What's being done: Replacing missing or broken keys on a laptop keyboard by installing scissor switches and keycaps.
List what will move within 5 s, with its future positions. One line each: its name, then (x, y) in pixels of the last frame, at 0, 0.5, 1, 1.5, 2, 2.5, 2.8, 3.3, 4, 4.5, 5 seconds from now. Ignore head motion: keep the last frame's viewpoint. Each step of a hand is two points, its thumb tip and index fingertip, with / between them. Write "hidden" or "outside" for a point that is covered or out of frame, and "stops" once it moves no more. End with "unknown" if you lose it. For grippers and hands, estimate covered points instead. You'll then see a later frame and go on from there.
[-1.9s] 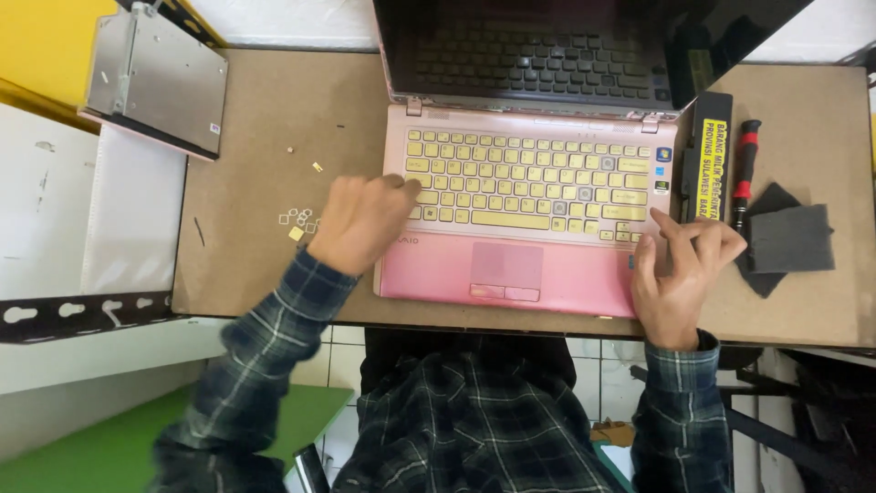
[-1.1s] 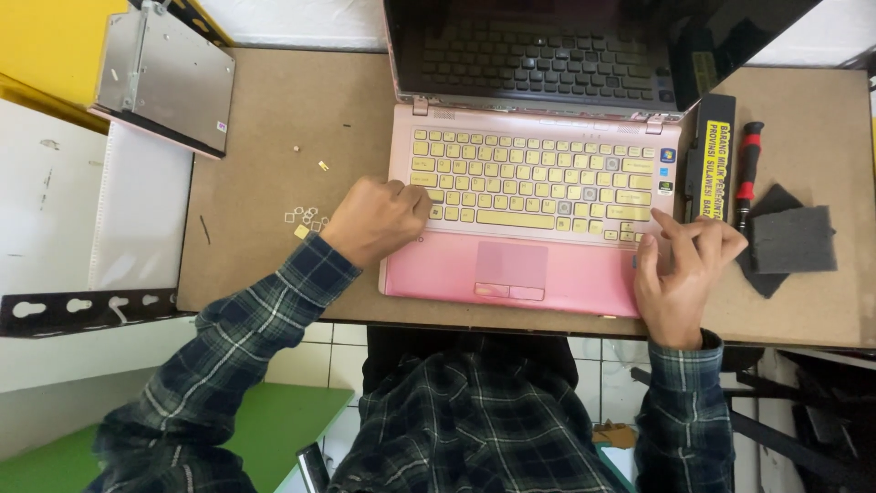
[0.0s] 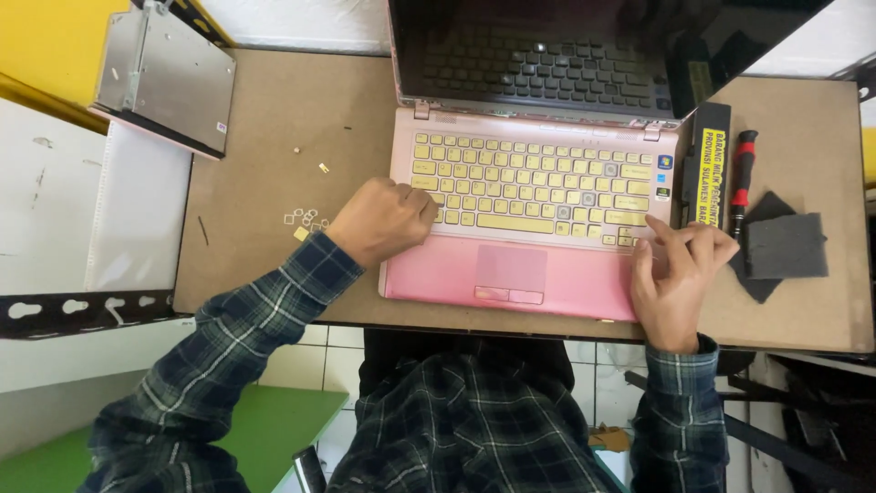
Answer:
long yellow Shift keycap: (435, 199) (435, 199) (430, 198) (427, 195) (412, 177) (488, 274) (498, 294) (469, 268) (421, 201) stops
left hand: (404, 199)/(407, 220) (426, 198)/(402, 210) (430, 203)/(424, 197) (423, 200)/(427, 191) (409, 192)/(414, 185) (481, 278)/(486, 286) (497, 301)/(510, 300) (454, 275)/(464, 261) (412, 207)/(413, 188) (401, 229)/(413, 207) (405, 228)/(415, 205)
right hand: (644, 238)/(650, 222) (641, 237)/(647, 221) (641, 237)/(646, 219) (637, 237)/(645, 218) (647, 235)/(649, 218) (527, 297)/(522, 263) (508, 287)/(504, 271) (490, 262)/(488, 265) (454, 219)/(442, 202) (443, 225)/(434, 205) (444, 221)/(435, 203)

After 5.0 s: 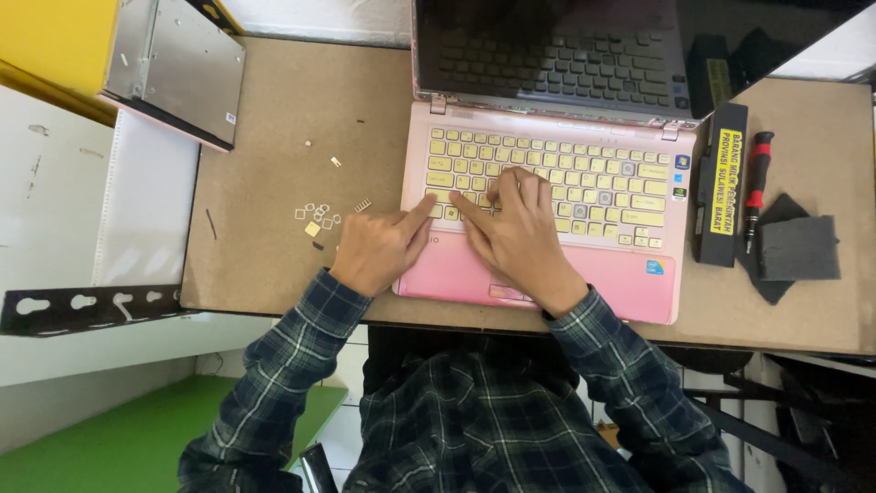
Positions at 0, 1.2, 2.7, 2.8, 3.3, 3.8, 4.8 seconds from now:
left hand: (424, 225)/(434, 202) (416, 227)/(437, 194) (415, 208)/(442, 189) (423, 210)/(447, 193) (424, 221)/(449, 204) (416, 236)/(442, 219) (410, 229)/(433, 200)
right hand: (466, 218)/(455, 199) (464, 220)/(456, 206) (469, 217)/(461, 203) (469, 217)/(463, 205) (467, 216)/(459, 205) (467, 227)/(457, 218) (479, 219)/(466, 204)

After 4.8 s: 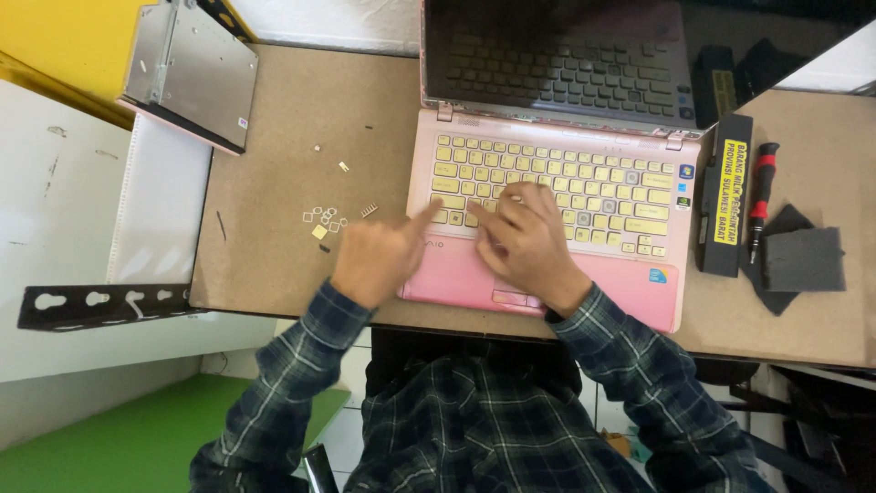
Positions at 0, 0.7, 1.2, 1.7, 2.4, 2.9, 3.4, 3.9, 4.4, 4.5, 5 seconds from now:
small yellow Alt keycap: (471, 219) (471, 219) (474, 220) (473, 221) (473, 223) (528, 259) (469, 317) (465, 304) (465, 312) (467, 313) (467, 319)
left hand: (416, 234)/(439, 206) (429, 245)/(459, 223) (444, 246)/(470, 224) (450, 248)/(471, 225) (360, 252)/(377, 234) (291, 255)/(296, 224) (388, 301)/(408, 312) (452, 308)/(457, 303) (458, 313)/(455, 316) (461, 315)/(458, 321) (463, 322)/(458, 329)
right hand: (484, 225)/(471, 211) (493, 243)/(479, 228) (495, 241)/(479, 229) (493, 241)/(481, 231) (471, 224)/(477, 227) (533, 251)/(519, 256) (470, 311)/(467, 318) (470, 301)/(467, 308) (463, 311)/(463, 316) (464, 312)/(467, 319) (462, 314)/(462, 330)

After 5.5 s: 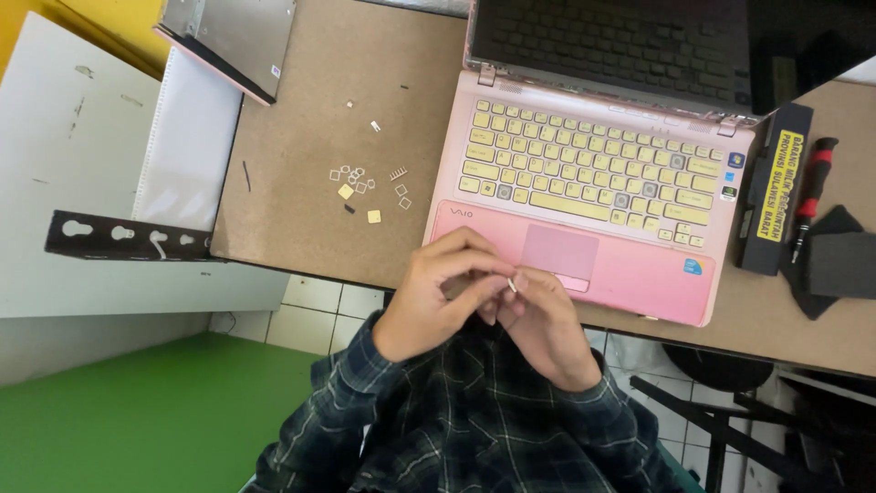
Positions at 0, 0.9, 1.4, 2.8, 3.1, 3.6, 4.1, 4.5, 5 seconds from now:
small yellow Alt keycap: (512, 285) (510, 265) (509, 263) (500, 193) stops
left hand: (506, 278)/(514, 272) (509, 265)/(509, 268) (509, 262)/(506, 262) (489, 196)/(488, 191) (495, 210)/(500, 201) (499, 212)/(501, 207) (496, 200)/(497, 198) (496, 193)/(498, 192) (493, 195)/(503, 188)
right hand: (514, 276)/(509, 304) (511, 266)/(512, 269) (506, 266)/(509, 269) (518, 216)/(511, 201) (516, 218)/(510, 201) (516, 222)/(508, 200) (512, 206)/(509, 201) (507, 199)/(513, 198) (515, 199)/(516, 194)

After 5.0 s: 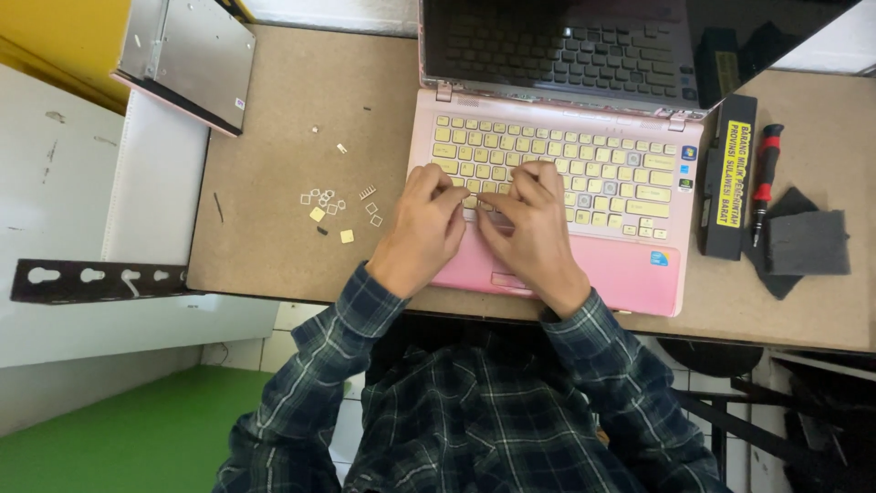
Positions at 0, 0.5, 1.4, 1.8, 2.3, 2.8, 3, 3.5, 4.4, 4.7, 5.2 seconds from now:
square yellow keycap: (316, 214) (316, 214) (319, 211) (492, 240) (600, 253) (596, 256) (586, 256) (572, 188) (591, 200) stops
left hand: (459, 204)/(468, 197) (490, 242)/(495, 210) (323, 217)/(315, 210) (492, 240)/(494, 230) (599, 247)/(622, 238) (594, 256)/(619, 241) (584, 256)/(597, 249) (571, 196)/(569, 182) (588, 209)/(590, 196) (583, 205)/(592, 204) (587, 212)/(597, 206)
right hand: (481, 207)/(481, 202) (495, 243)/(496, 234) (469, 290)/(464, 283) (513, 273)/(515, 249) (599, 261)/(606, 242) (596, 257)/(606, 229) (590, 255)/(601, 224) (725, 211)/(723, 198) (703, 205)/(701, 192) (701, 205)/(698, 193) (695, 206)/(690, 194)

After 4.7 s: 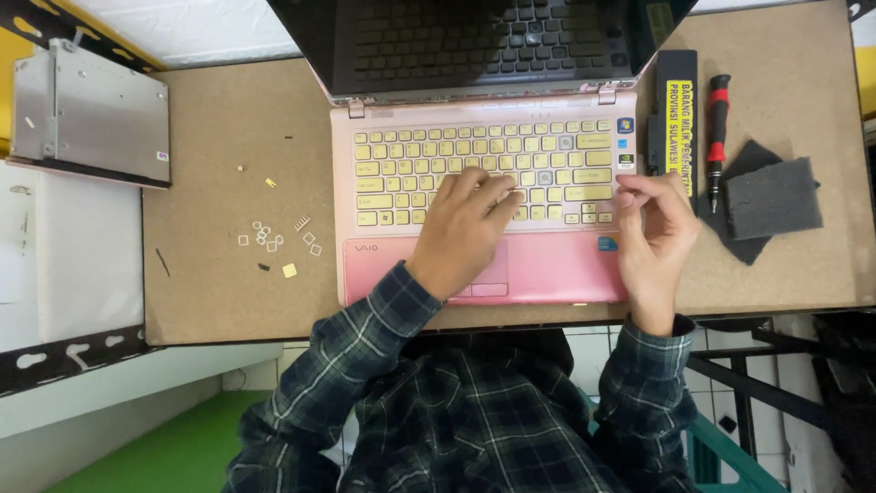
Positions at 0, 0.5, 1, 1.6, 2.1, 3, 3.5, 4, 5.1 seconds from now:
square yellow keycap: (289, 270) (289, 270) (289, 270) (289, 270) (289, 270) (290, 272) (351, 254) (476, 264) (479, 260)
left hand: (506, 206)/(516, 203) (510, 213)/(520, 204) (515, 209)/(523, 201) (516, 208)/(523, 206) (511, 206)/(521, 206) (284, 277)/(284, 256) (342, 259)/(345, 246) (464, 263)/(475, 231) (464, 264)/(479, 255)
right hand: (623, 189)/(618, 177) (616, 191)/(610, 179) (545, 211)/(543, 205) (538, 217)/(538, 211) (539, 217)/(539, 210) (552, 210)/(548, 204) (479, 273)/(473, 257) (480, 278)/(483, 262) (482, 265)/(484, 246)

